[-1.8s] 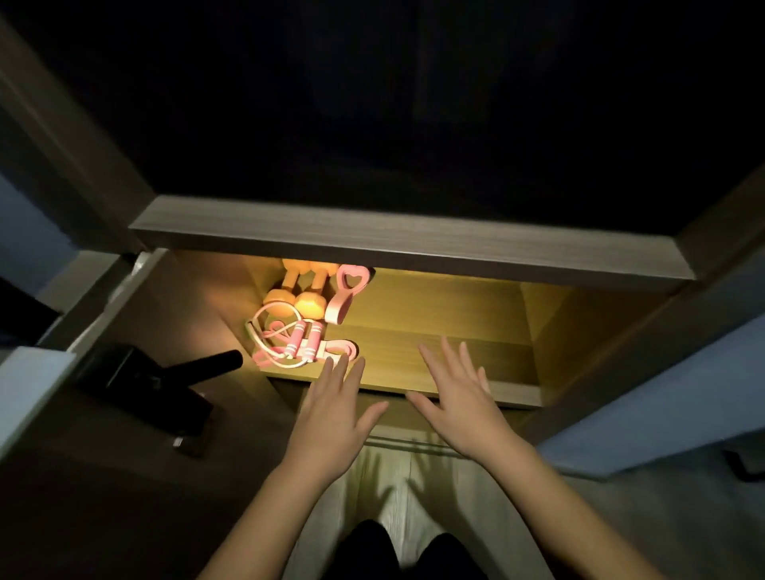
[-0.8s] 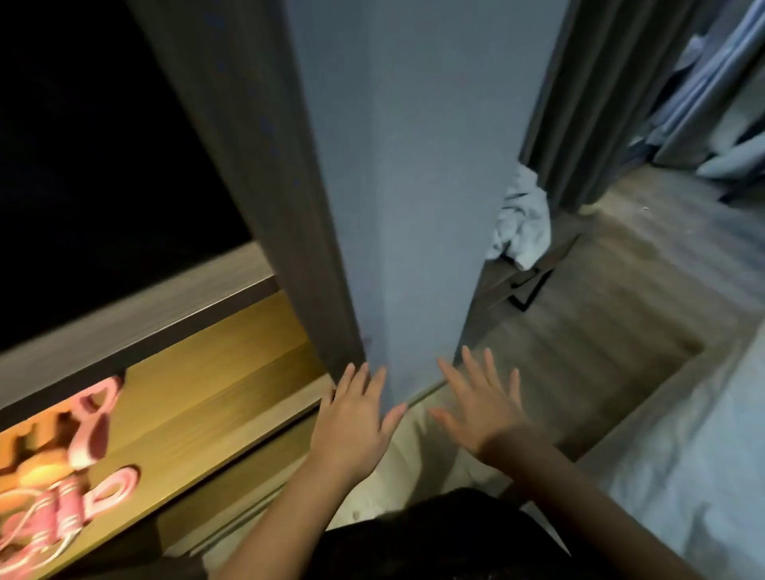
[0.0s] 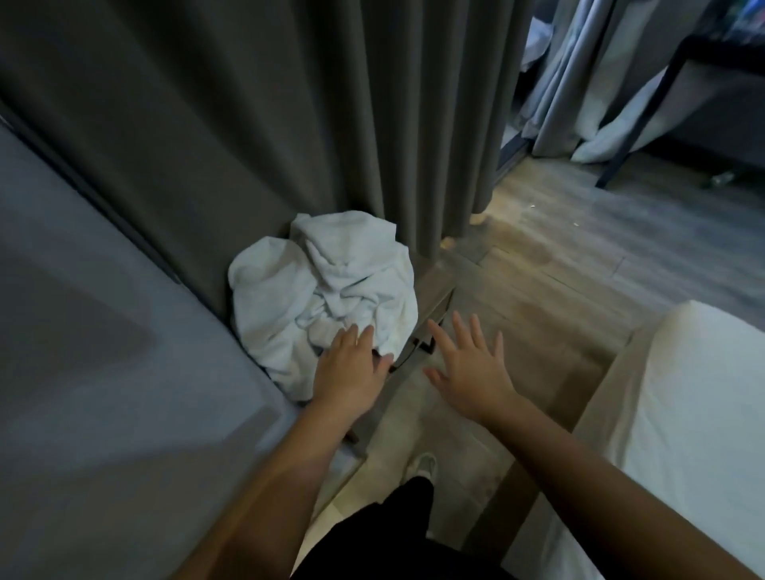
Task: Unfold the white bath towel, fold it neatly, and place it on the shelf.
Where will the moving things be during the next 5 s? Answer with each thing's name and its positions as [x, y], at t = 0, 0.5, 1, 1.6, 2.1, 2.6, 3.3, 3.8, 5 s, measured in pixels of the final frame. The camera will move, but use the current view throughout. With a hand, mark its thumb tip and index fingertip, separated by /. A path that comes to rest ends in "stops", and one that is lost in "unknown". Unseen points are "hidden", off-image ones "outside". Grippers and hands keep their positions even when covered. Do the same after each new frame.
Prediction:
white bath towel with gold logo: [359, 277] [359, 277] [359, 271] [357, 213] [356, 137] [401, 56] outside [491, 49] outside
left hand: [387, 351]/[368, 323] [363, 265]/[323, 261] [330, 243]/[312, 236] [348, 156]/[308, 140] [317, 38]/[308, 31] outside outside outside unknown
right hand: [423, 361]/[431, 314] [403, 256]/[385, 221] [347, 245]/[324, 228] [324, 84]/[318, 71] outside outside outside outside outside

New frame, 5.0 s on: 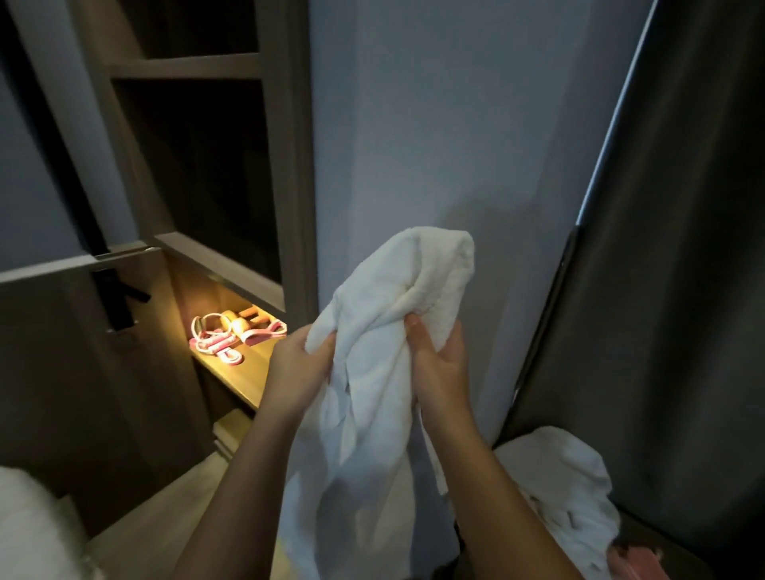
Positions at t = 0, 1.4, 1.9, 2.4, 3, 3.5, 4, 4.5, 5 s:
white bath towel with gold logo: [373, 407] [178, 317] [142, 368] [70, 454] [84, 539] [81, 530] [92, 511] [108, 494] [77, 486]
left hand: [335, 323]/[343, 333] [183, 296]/[180, 306] [154, 325]/[152, 334] [98, 398]/[104, 399] [133, 471]/[140, 472] [96, 477]/[112, 463] [109, 429]/[109, 431] [118, 424]/[109, 434] [116, 420]/[113, 424]
right hand: [409, 312]/[420, 299] [201, 280]/[213, 281] [168, 326]/[186, 321] [109, 405]/[128, 391] [127, 489]/[148, 459] [157, 468]/[155, 471] [163, 465]/[167, 468] [180, 457]/[175, 452] [120, 429]/[119, 429]

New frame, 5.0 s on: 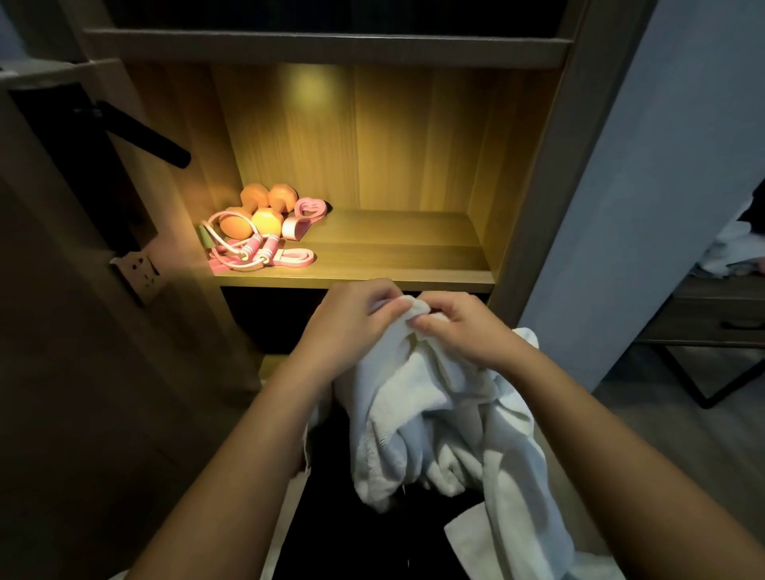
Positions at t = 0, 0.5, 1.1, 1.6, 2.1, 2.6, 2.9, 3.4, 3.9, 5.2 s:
white bath towel with gold logo: [436, 419] [424, 384] [418, 383] [383, 332] [385, 391] [383, 395] [404, 422] [394, 415] [400, 433] [396, 415]
left hand: [411, 300]/[402, 314] [351, 256]/[345, 280] [383, 285]/[374, 295] [285, 159]/[289, 164] [288, 303]/[281, 286] [316, 294]/[328, 310] [395, 351]/[392, 330] [348, 351]/[335, 325] [410, 385]/[420, 374] [365, 333]/[364, 349]
right hand: [410, 317]/[403, 322] [439, 271]/[439, 288] [417, 258]/[405, 253] [403, 215]/[394, 230] [432, 302]/[431, 322] [415, 319]/[410, 327] [397, 362]/[388, 365] [413, 367]/[408, 349] [415, 373]/[409, 361] [455, 340]/[439, 331]

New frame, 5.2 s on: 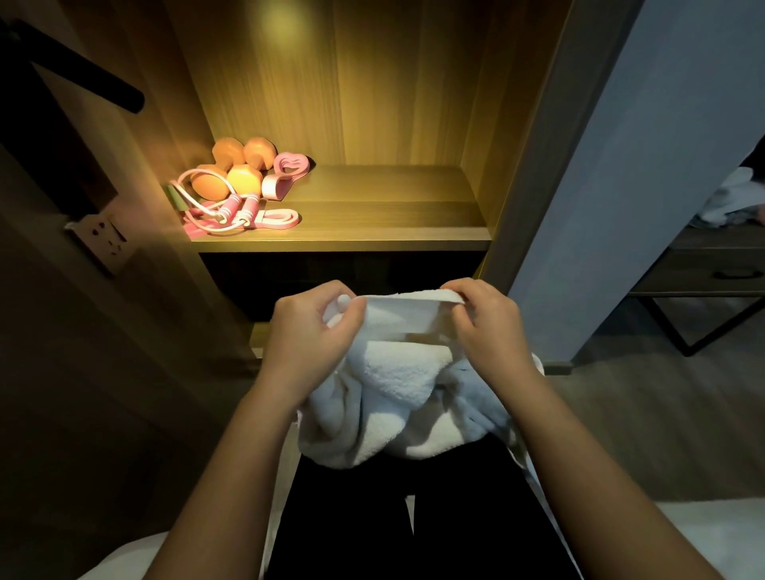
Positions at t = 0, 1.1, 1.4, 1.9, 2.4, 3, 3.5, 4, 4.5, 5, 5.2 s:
white bath towel with gold logo: [397, 380] [386, 384] [395, 395] [396, 377] [394, 382] [399, 392] [381, 366] [384, 355] [364, 345] [404, 97] outside
left hand: [360, 296]/[360, 313] [337, 298]/[332, 287] [402, 324]/[402, 320] [360, 305]/[353, 278] [371, 304]/[376, 315] [401, 317]/[409, 300] [328, 293]/[335, 288] [349, 286]/[345, 263] [304, 233]/[308, 252] outside unknown
right hand: [456, 300]/[438, 291] [433, 318]/[437, 340] [415, 320]/[414, 336] [464, 316]/[446, 319] [443, 316]/[426, 316] [430, 317]/[412, 309] [474, 331]/[455, 332] [457, 283]/[418, 302] [430, 245]/[438, 251] outside unknown

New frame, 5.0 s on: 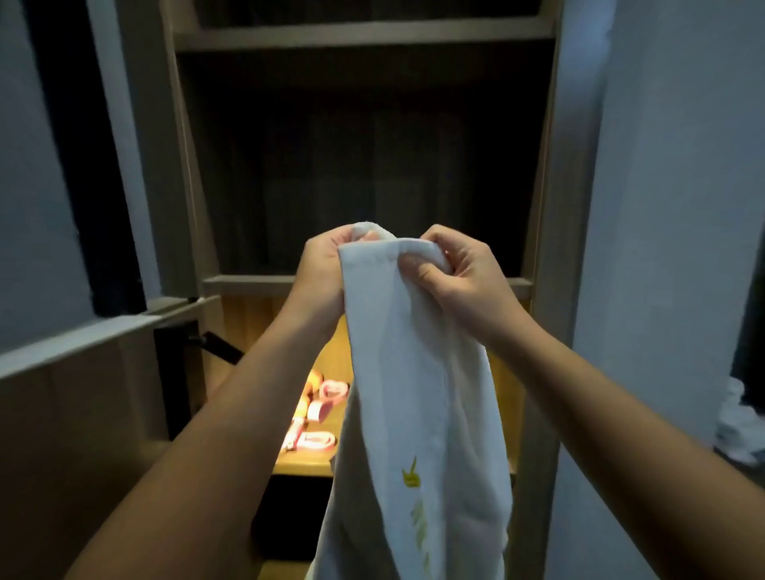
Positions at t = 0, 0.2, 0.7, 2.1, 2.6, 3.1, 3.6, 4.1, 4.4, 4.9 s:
white bath towel with gold logo: [418, 419] [418, 339] [411, 445] [414, 499] [430, 507] [439, 398] [466, 337] [473, 450] outside outside
left hand: [387, 241]/[396, 254] [372, 146]/[382, 159] [384, 307]/[399, 327] [418, 386]/[422, 384] [425, 384]/[429, 406] [416, 245]/[403, 275] [407, 203]/[391, 237] [430, 329]/[413, 350] [440, 468]/[425, 489] outside
right hand: [399, 253]/[403, 266] [406, 145]/[407, 164] [407, 356]/[407, 358] [410, 387]/[420, 386] [436, 350]/[440, 361] [457, 177]/[463, 194] [553, 79]/[563, 102] [553, 249]/[557, 273] [479, 424]/[488, 443] outside

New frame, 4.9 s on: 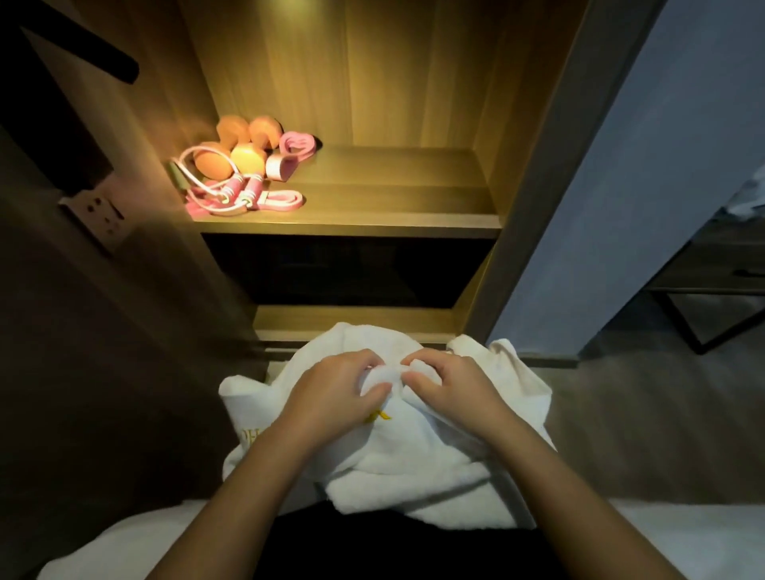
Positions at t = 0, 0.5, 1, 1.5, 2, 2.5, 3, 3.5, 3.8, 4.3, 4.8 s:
white bath towel with gold logo: [400, 431] [392, 432] [402, 430] [391, 432] [389, 436] [390, 435] [391, 411] [406, 416] [410, 424] [409, 415] [418, 409]
left hand: [391, 380]/[386, 366] [382, 394]/[376, 383] [317, 434]/[333, 390] [336, 368]/[336, 378] [360, 373]/[352, 369] [372, 356]/[358, 382] [282, 330]/[292, 309] [309, 341]/[325, 342] [350, 391]/[366, 392] [340, 389]/[343, 392] [389, 406]/[365, 376]
right hand: [406, 370]/[400, 365] [397, 401]/[388, 377] [422, 425]/[421, 428] [438, 400]/[436, 398] [396, 413]/[393, 390] [398, 386]/[399, 385] [439, 341]/[444, 343] [506, 329]/[507, 333] [488, 347]/[485, 321] [432, 408]/[442, 410] [440, 345]/[439, 344]

